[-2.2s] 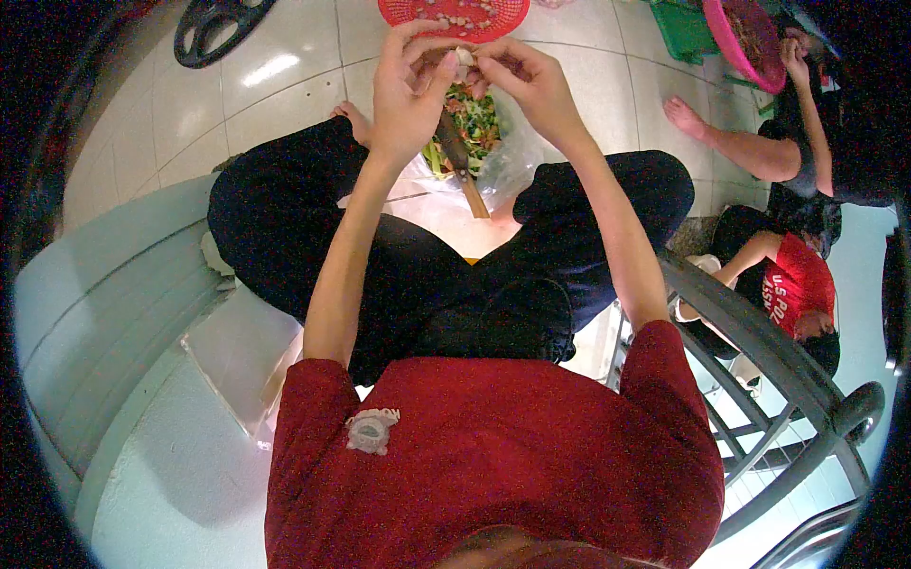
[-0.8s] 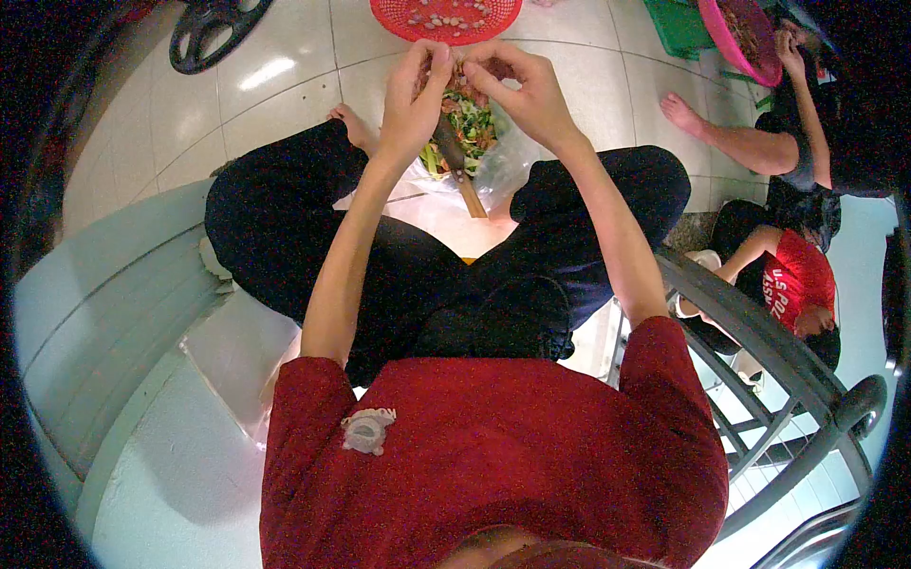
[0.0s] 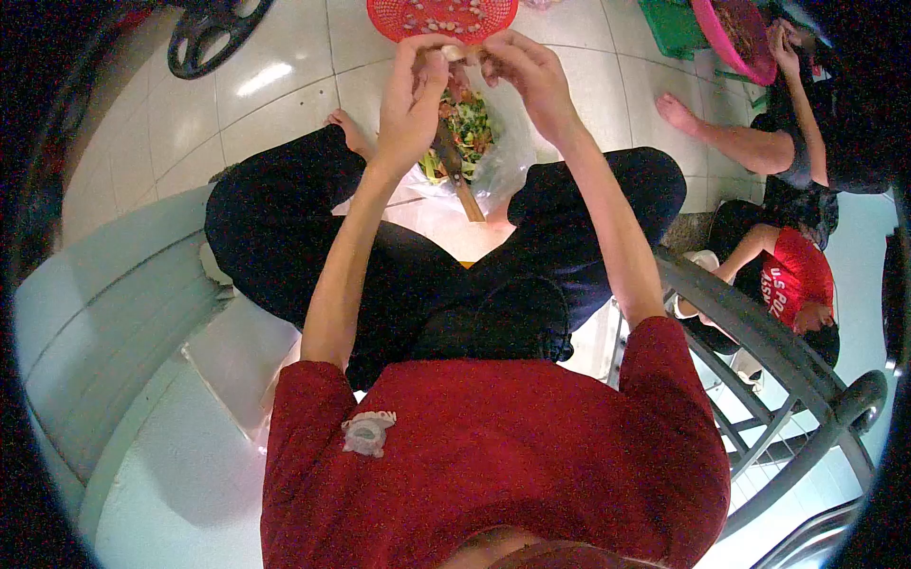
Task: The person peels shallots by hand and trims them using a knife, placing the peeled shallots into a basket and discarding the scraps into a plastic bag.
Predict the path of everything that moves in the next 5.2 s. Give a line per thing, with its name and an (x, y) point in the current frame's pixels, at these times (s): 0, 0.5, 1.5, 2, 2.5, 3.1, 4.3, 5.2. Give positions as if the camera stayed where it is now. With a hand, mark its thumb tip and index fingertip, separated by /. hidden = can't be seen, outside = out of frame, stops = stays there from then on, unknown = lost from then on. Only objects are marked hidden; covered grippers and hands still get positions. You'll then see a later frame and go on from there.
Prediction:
right hand: (493, 46)/(477, 53) (453, 100)/(457, 86) (464, 62)/(457, 50) (467, 65)/(460, 55) (466, 65)/(460, 60) (467, 63)/(459, 58) (466, 64)/(459, 56) (469, 65)/(468, 50)

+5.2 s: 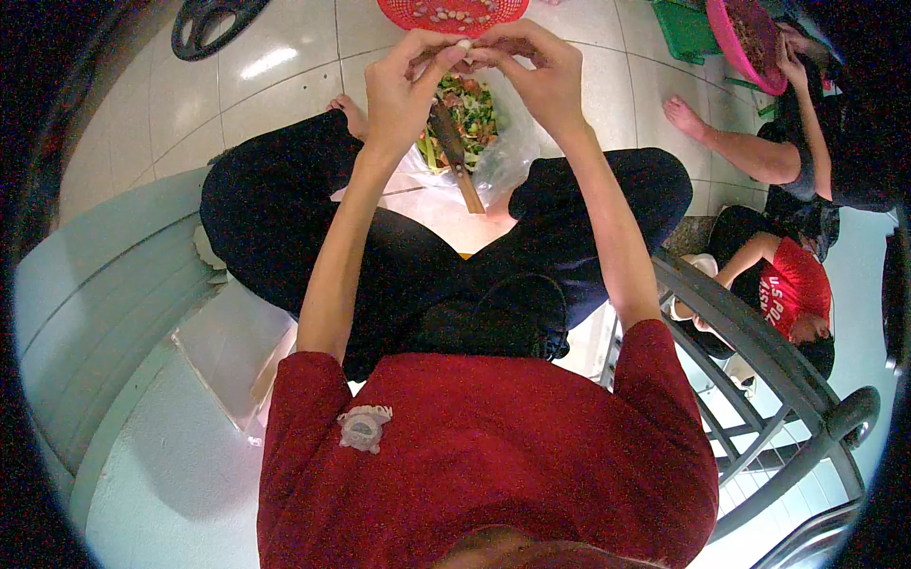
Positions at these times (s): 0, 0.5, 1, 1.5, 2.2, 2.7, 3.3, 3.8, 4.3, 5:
small pale shallot: (464, 46) (464, 46) (453, 41) (427, 30) (431, 33) (459, 38) (455, 43) (454, 46) (452, 37) (424, 37)
left hand: (459, 51)/(461, 42) (459, 52)/(462, 40) (448, 42)/(450, 35) (420, 29)/(431, 25) (432, 39)/(433, 39) (451, 50)/(458, 47) (465, 57)/(462, 47) (463, 61)/(464, 50) (467, 54)/(469, 41) (448, 48)/(429, 34)
right hand: (481, 54)/(481, 37) (482, 56)/(482, 42) (478, 54)/(477, 43) (466, 67)/(470, 54) (476, 42)/(477, 22) (466, 53)/(466, 34) (472, 54)/(469, 42) (475, 57)/(474, 47) (479, 44)/(476, 34) (463, 64)/(468, 52)

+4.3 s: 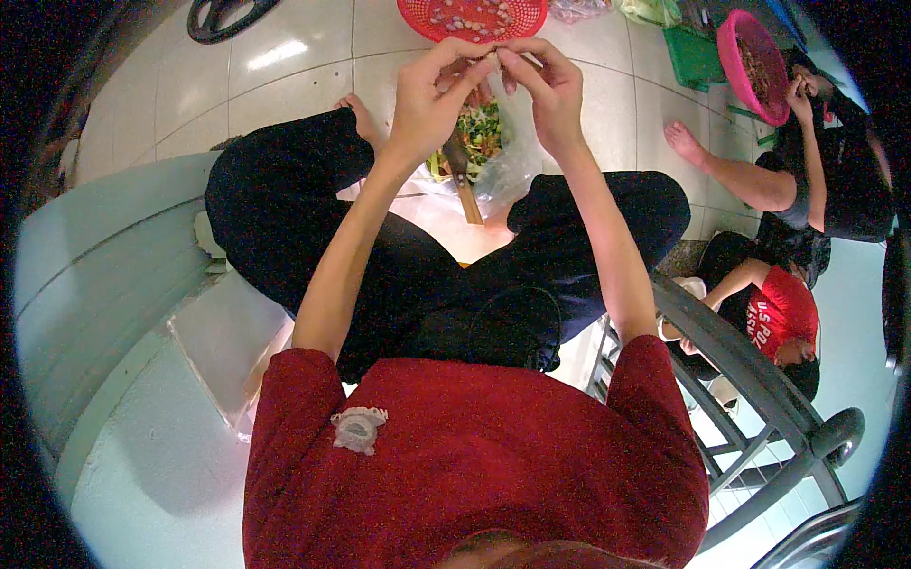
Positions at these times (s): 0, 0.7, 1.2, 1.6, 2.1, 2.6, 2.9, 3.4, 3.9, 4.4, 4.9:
small pale shallot: (495, 53) (462, 47) hidden hidden hidden hidden hidden hidden (261, 36) stops
left hand: (492, 68)/(495, 55) (471, 59)/(454, 42) (477, 86)/(457, 50) (377, 26)/(367, 20) (337, 39)/(342, 43) (384, 40)/(391, 39) (442, 85)/(424, 32) (406, 126)/(360, 93) (340, 98)/(392, 73) (373, 75)/(426, 63) (411, 64)/(466, 51)
right hand: (503, 58)/(501, 48) (483, 75)/(488, 64) (481, 73)/(495, 45) outside (548, 148)/(544, 170) (540, 116)/(542, 110) (532, 141)/(542, 121) (521, 202)/(538, 167) (594, 194)/(609, 190) (657, 187)/(625, 199) (657, 187)/(648, 182)

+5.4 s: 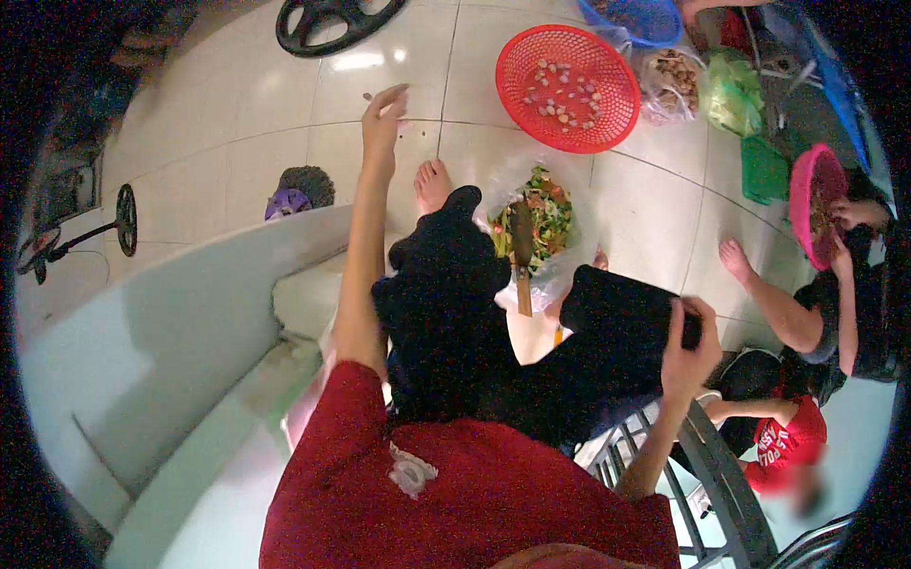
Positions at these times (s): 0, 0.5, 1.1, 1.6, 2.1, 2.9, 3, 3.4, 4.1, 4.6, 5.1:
knife with wooden handle: (522, 256) (522, 256) (522, 256) (522, 256) (522, 256) (522, 256) (522, 256) (522, 256) (524, 248) (529, 258) (547, 260)
brown unpeeled shallot: hidden hidden hidden hidden hidden (693, 130) (663, 155) (596, 214) hidden hidden hidden
left hand: (402, 97)/(406, 86) (378, 106)/(377, 99) (501, 67)/(495, 52) (678, 246)/(684, 220) (631, 176)/(629, 152) (619, 132)/(624, 106) (607, 142)/(617, 114) (593, 226)/(602, 201) (553, 146)/(536, 128) (511, 122)/(507, 102) unknown
right hand: (680, 306)/(689, 300) (689, 268)/(692, 263) (680, 273)/(689, 267) (736, 183)/(725, 180) (692, 105)/(699, 102) (683, 115)/(702, 107) (654, 151)/(662, 131) (604, 222)/(615, 183) (514, 288)/(525, 275) (521, 291)/(534, 281) unknown

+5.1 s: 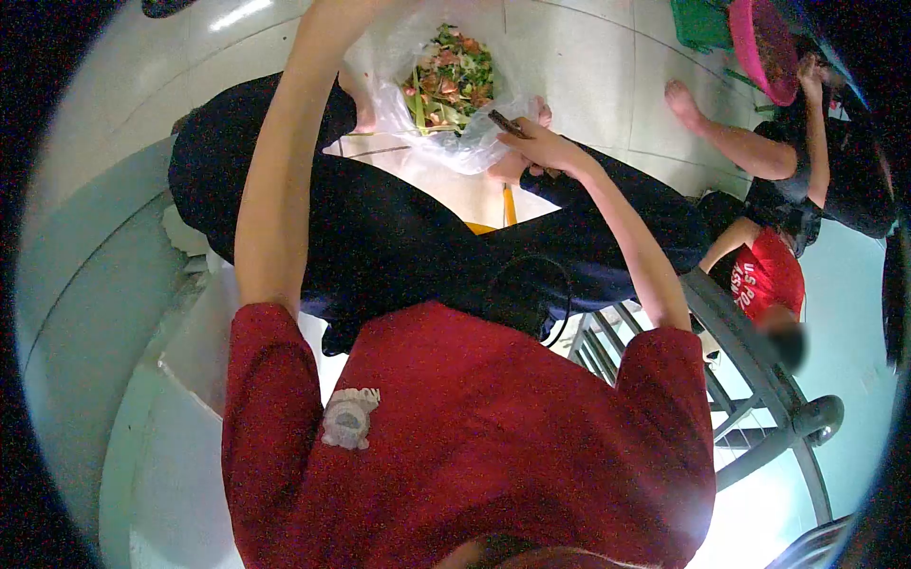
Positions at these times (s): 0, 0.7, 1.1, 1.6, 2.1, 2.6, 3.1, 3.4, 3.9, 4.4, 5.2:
knife with wooden handle: (474, 111) (516, 104) (511, 105) (493, 101) (482, 105) (477, 107) (474, 109) (475, 106) (497, 90) (568, 69) (534, 83)
brown unpeeled shallot: hidden (441, 55) (427, 78) (425, 56) (423, 53) (424, 53) (420, 54) (419, 56) (429, 60) (415, 65) (426, 56)

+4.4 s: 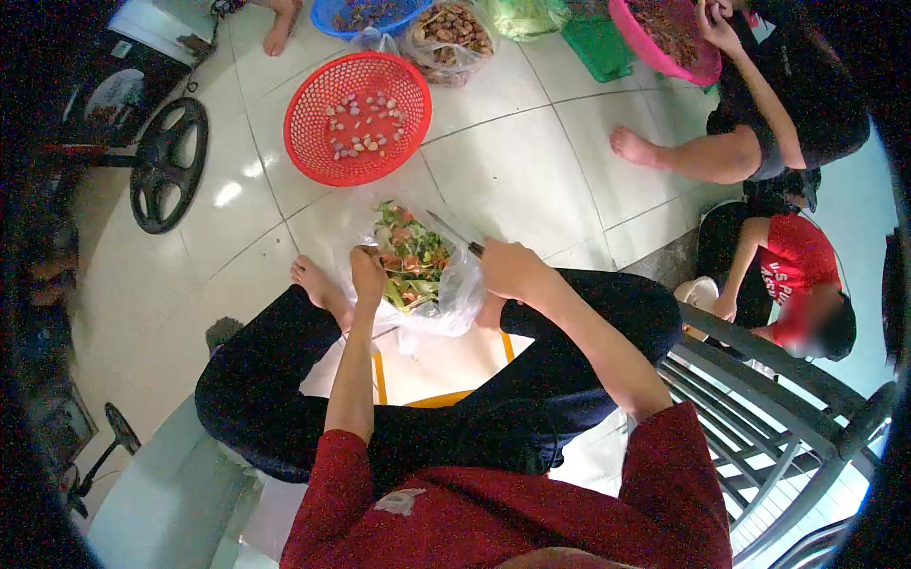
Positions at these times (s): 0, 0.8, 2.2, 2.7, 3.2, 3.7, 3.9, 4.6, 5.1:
knife with wooden handle: (468, 243) (457, 258) (436, 225) (425, 209) (418, 215) (420, 211) (420, 211) (437, 255) (423, 260)
handful of unpeeled shallots: hidden hidden (451, 23) (450, 25) (454, 30) (447, 15) (440, 12) (363, 273) (379, 238)
left hand: (376, 259)/(370, 252) (380, 240)/(373, 235) (459, 38)/(463, 31) (459, 42)/(462, 31) (468, 32)/(459, 27) (460, 11)/(455, 15) (451, 5)/(447, 7) (356, 263)/(363, 262) (386, 231)/(380, 235)
right hand: (490, 273)/(494, 266) (470, 278)/(476, 271) (454, 252)/(457, 244) (440, 237)/(444, 229) (435, 245)/(438, 235) (436, 239)/(437, 228) (436, 234)/(438, 230) (453, 274)/(462, 258) (431, 280)/(449, 282)

